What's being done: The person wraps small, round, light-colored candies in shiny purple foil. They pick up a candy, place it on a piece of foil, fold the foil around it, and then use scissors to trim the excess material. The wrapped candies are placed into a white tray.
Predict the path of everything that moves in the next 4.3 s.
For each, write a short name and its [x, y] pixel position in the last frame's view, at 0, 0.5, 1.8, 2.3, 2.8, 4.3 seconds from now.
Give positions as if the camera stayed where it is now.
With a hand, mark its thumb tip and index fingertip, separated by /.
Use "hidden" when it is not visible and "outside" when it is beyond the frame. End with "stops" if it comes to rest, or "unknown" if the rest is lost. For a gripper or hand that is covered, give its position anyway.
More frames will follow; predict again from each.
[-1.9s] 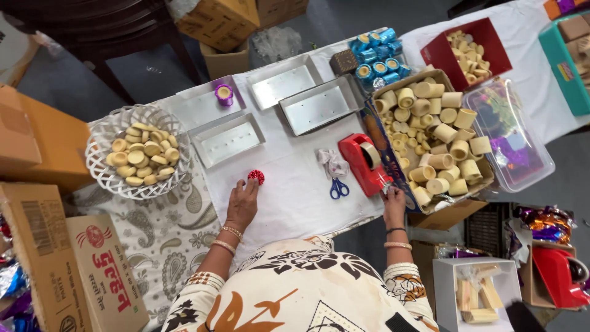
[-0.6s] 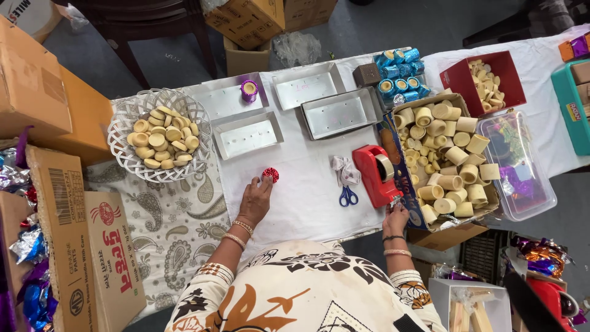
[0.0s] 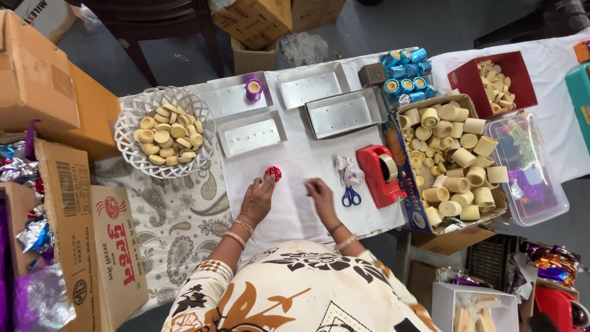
red foil-wrapped candy cup: [273, 173] [272, 173] [276, 175] [281, 174] [271, 173] [261, 108]
left hand: [265, 194]/[272, 177] [265, 194]/[272, 177] [265, 191]/[271, 174] [273, 190]/[275, 168] [276, 179]/[268, 162] [258, 198]/[254, 180]
right hand: [307, 185]/[305, 184] [274, 171]/[274, 171] [277, 176]/[283, 169] [278, 175]/[281, 169] [293, 172]/[288, 175] [267, 118]/[257, 96]

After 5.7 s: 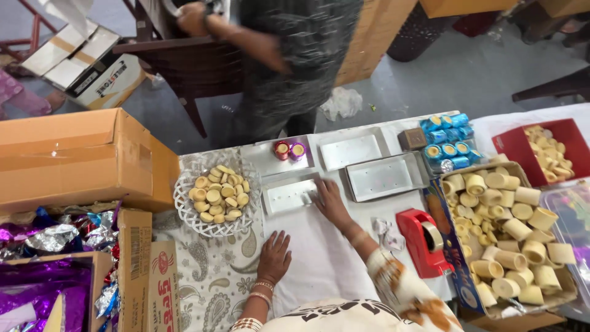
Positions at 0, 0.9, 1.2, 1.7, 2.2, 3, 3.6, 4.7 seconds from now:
cream-colored candy cup: hidden hidden [479, 258] [472, 251] [400, 234] [313, 245] [317, 245] [297, 226]
crumpled white cloth: [388, 234] [388, 234] [388, 234] [388, 234] [388, 234] [365, 225] [324, 262] [310, 244]
left hand: [290, 252]/[289, 235] [288, 272]/[284, 248] [289, 276]/[284, 252] [290, 278]/[286, 252] [295, 270]/[287, 251] [326, 258]/[323, 240] [316, 253]/[325, 240] [301, 231]/[300, 235]
right hand: [314, 198]/[315, 179] [391, 256]/[391, 250] [477, 259]/[496, 256] [468, 250]/[481, 245] [422, 230]/[411, 226] [366, 225]/[368, 220] [320, 249]/[321, 247] [308, 248]/[306, 224]

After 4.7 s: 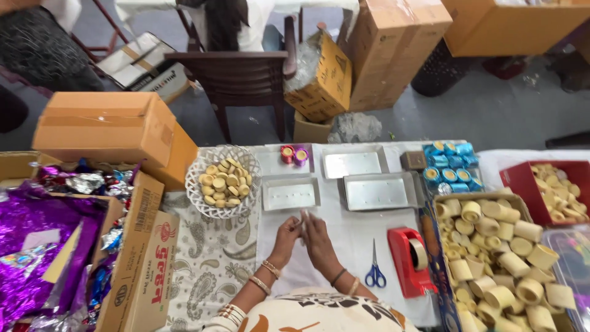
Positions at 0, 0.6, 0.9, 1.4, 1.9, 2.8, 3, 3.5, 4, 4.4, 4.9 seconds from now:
cream-colored candy cup: [300, 224] [313, 234] [301, 219] [294, 223] stops
crumpled white cloth: [303, 231] [319, 249] [349, 247] [376, 247] [379, 265] stops
purple foil sheet: hidden hidden hidden [35, 234] [35, 234] [41, 300] [15, 309] [21, 301] outside [226, 242] [299, 233]
left hand: [301, 226]/[300, 229] [315, 245]/[312, 237] [306, 229]/[300, 224] [287, 231]/[287, 222] [41, 265]/[37, 264] outside outside [6, 331]/outside outside [200, 263]/[197, 248] [269, 225]/[275, 212]
right hand: [302, 235]/[302, 212] [319, 227]/[312, 232] [360, 237]/[358, 245] [383, 256]/[389, 245] [396, 262]/[402, 256] [375, 239]/[379, 235] [369, 237]/[371, 235] [361, 238]/[362, 236] [358, 238]/[360, 236] [319, 226]/[308, 227] [326, 226]/[326, 213]

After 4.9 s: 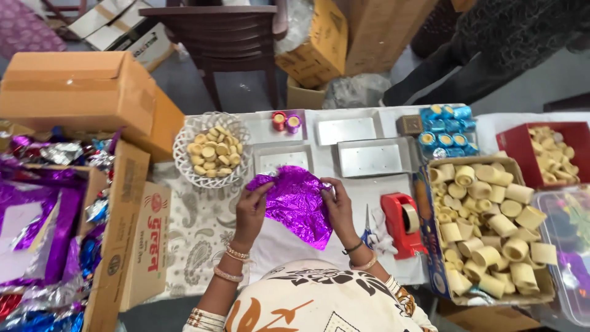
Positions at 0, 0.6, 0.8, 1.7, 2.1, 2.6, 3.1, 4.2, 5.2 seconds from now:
purple foil sheet: [295, 203] [304, 225] [311, 222] [300, 204] [303, 207] [307, 195] [298, 193] [293, 215] [301, 211]
left hand: [265, 197]/[270, 182] [304, 212]/[302, 183] [295, 208]/[295, 204] [261, 187]/[261, 191] [268, 185]/[259, 175] [290, 185]/[287, 180] [280, 180]/[275, 182] [275, 205]/[277, 195] [269, 198]/[273, 190]
right hand: [322, 194]/[321, 181] [324, 194]/[318, 191] [325, 201]/[328, 188] [341, 177]/[340, 176] [338, 172]/[338, 171] [350, 172]/[344, 161] [307, 194]/[308, 190] [313, 214]/[311, 203] [322, 198]/[317, 199]

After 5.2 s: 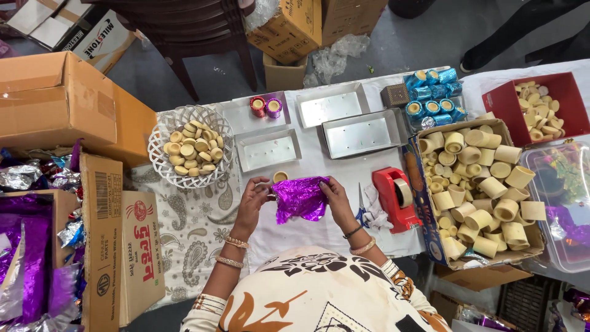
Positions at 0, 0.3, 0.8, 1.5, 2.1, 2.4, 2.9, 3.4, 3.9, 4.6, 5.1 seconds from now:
left hand: [266, 189]/[269, 181] [277, 195]/[276, 180] [273, 187]/[270, 183] [262, 195]/[267, 197] [278, 201]/[273, 195] [283, 206]/[280, 182] [281, 206]/[277, 179] [279, 215]/[279, 190] [277, 213]/[275, 195] [293, 222]/[297, 201] [293, 221]/[297, 202]
right hand: [321, 184]/[316, 185] [322, 183]/[317, 182] [319, 184]/[317, 180] [323, 182]/[319, 177] [322, 184]/[320, 179] [324, 183]/[326, 177] [318, 186]/[324, 177] [319, 186]/[324, 179] [315, 193]/[312, 185] [316, 198]/[312, 189] [301, 206]/[293, 196]

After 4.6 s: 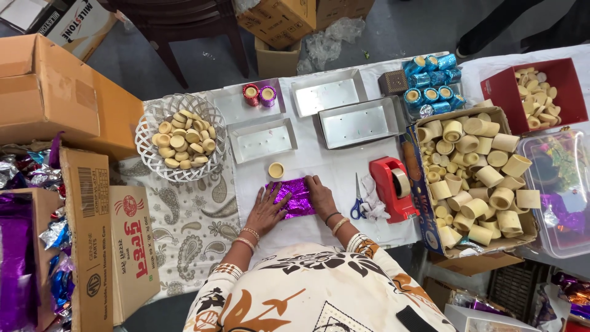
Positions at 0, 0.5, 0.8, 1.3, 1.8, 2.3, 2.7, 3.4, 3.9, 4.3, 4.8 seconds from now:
purple foil sheet: [292, 198] [293, 198] [288, 198] [287, 198] [291, 199] [294, 199] [293, 198] [295, 202] [289, 201] [285, 200] [279, 199]
blue-handled scissors: [358, 202] [358, 202] [358, 202] [358, 202] [358, 202] [358, 202] [358, 202] [358, 202] [355, 202] [344, 207] [342, 194]
left hand: [288, 212]/[291, 191] [287, 211]/[291, 192] [283, 214]/[285, 192] [268, 205]/[270, 194] [292, 215]/[287, 186] [293, 217]/[288, 186] [289, 214]/[287, 186] [293, 191]/[292, 188] [290, 182]/[290, 179] [288, 179]/[287, 175] [282, 180]/[283, 175]
right hand: [311, 187]/[306, 178] [295, 196]/[287, 186] [290, 203]/[293, 179] [288, 205]/[292, 178] [295, 205]/[301, 177] [302, 195]/[306, 174] [303, 185]/[304, 176] [316, 193]/[315, 191] [357, 213]/[358, 198] [344, 210]/[340, 197] [346, 207]/[338, 193]

